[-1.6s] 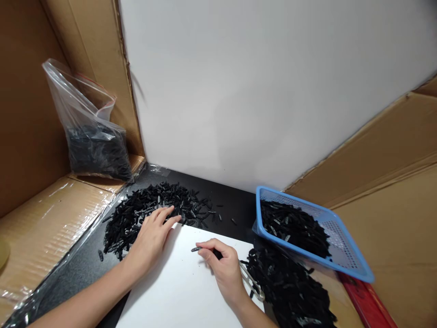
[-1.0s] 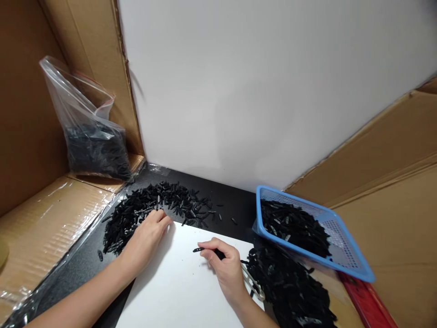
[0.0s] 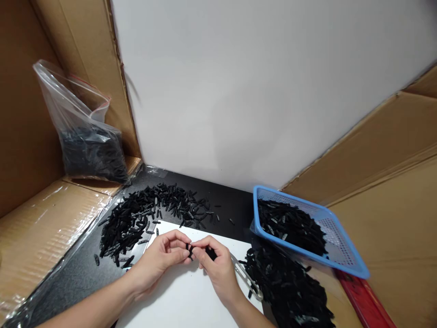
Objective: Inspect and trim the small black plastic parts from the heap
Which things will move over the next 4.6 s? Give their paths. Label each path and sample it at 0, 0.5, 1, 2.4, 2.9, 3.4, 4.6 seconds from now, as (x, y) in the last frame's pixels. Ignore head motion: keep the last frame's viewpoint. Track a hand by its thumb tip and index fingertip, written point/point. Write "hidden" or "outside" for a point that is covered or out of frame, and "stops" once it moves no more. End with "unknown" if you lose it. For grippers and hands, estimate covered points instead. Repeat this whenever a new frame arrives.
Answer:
bunch of black plastic parts: (211, 253) (215, 249) (217, 258) (214, 259) (211, 254) (210, 258) (311, 217)
left hand: (194, 251)/(190, 242) (191, 246)/(188, 238) (192, 246)/(186, 240) (192, 253)/(190, 240) (193, 254)/(193, 240) (187, 243)/(185, 231) (150, 215)/(143, 201)
right hand: (193, 247)/(192, 248) (199, 243)/(194, 242) (211, 236)/(213, 251) (206, 238)/(206, 248) (196, 246)/(194, 249) (193, 252)/(192, 248) (301, 204)/(299, 213)

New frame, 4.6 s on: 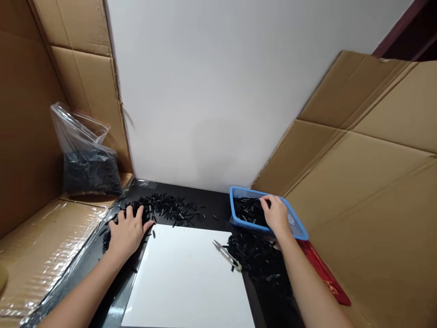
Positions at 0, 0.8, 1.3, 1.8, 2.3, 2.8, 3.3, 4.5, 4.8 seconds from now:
bunch of black plastic parts: hidden (154, 220) (166, 236) (180, 255) (180, 253) (179, 253) (179, 251) (182, 262) (182, 258)
small black plastic part: hidden hidden (182, 242) (186, 240) (189, 238) (191, 239) (191, 239) (190, 244) (193, 241)
left hand: (149, 220)/(141, 210) (161, 217)/(159, 223) (178, 241)/(179, 244) (187, 238)/(189, 253) (190, 234)/(189, 251) (190, 234)/(191, 246) (192, 235)/(188, 248) (191, 239)/(197, 258) (194, 244)/(194, 247)
right hand: (260, 194)/(261, 202) (243, 210)/(240, 212) (181, 247)/(180, 243) (188, 238)/(186, 239) (190, 237)/(189, 238) (195, 236)/(194, 237) (193, 240)/(191, 237) (191, 240)/(187, 243) (195, 235)/(195, 238)

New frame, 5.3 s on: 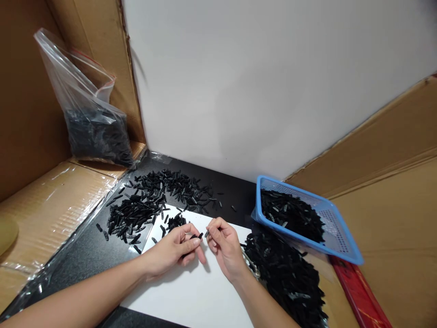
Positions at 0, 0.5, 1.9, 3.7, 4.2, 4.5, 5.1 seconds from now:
small black plastic part: hidden hidden hidden (203, 231) (200, 236) (197, 238) (204, 232)
left hand: (205, 236)/(199, 240) (203, 233)/(199, 238) (200, 227)/(200, 241) (205, 259)/(202, 270) (203, 239)/(198, 240) (205, 239)/(194, 244) outside
right hand: (210, 225)/(213, 234) (204, 231)/(200, 232) (201, 232)/(197, 233) (207, 228)/(208, 231) (204, 232)/(208, 239) unknown

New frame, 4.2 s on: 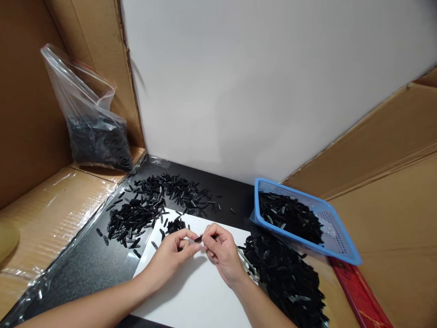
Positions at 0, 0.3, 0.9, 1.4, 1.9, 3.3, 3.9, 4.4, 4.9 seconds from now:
left hand: (202, 242)/(198, 243) (204, 241)/(194, 248) outside (199, 241)/(198, 258) (196, 250)/(198, 242) (199, 234)/(199, 235) (199, 233)/(202, 227) (200, 239)/(202, 230) (202, 236)/(195, 248)

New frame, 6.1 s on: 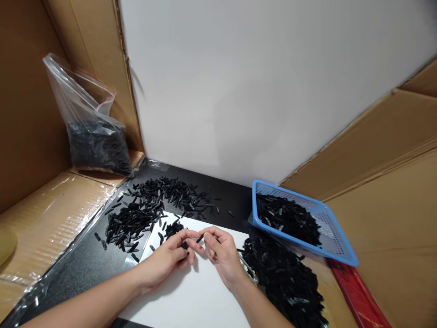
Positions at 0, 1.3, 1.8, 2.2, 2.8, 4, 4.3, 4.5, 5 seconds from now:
bunch of black plastic parts: (214, 241) (211, 247) (216, 243) (216, 243) (215, 246) (215, 238) (215, 246) (212, 252) (215, 242)
left hand: (193, 256)/(200, 239) (198, 240)/(198, 232) (193, 233)/(195, 230) (197, 234)/(192, 242) (195, 235)/(195, 230) (195, 234)/(199, 231) (198, 235)/(198, 226) (197, 236)/(196, 228) (192, 237)/(195, 225)
right hand: (204, 232)/(199, 235) (194, 240)/(190, 238) (199, 233)/(194, 239) (200, 234)/(196, 236) (211, 225)/(211, 242) (203, 231)/(198, 233) (207, 228)/(206, 236) (203, 230)/(205, 241) (200, 233)/(197, 237)

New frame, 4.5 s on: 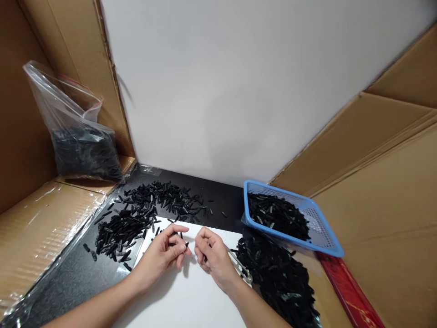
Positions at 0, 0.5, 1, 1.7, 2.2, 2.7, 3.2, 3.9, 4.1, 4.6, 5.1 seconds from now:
bunch of black plastic parts: (206, 256) (208, 245) (207, 254) (206, 247) (207, 255) (203, 249) (206, 256) (208, 253) (206, 245) (206, 247) (208, 254)
left hand: (190, 241)/(190, 233) (185, 243)/(188, 230) (190, 239)/(182, 246) (188, 241)/(186, 245) (184, 238)/(183, 224) (190, 251)/(188, 229) (179, 239)/(187, 240) (191, 241)/(187, 239) stops
right hand: (196, 235)/(199, 245) (193, 238)/(191, 241) (198, 234)/(198, 241) (191, 240)/(194, 245) (197, 235)/(199, 237) (187, 243)/(185, 247) (193, 236)/(199, 244) (195, 233)/(199, 240) (192, 236)/(197, 243) (192, 237)/(196, 246) (197, 235)/(193, 238)

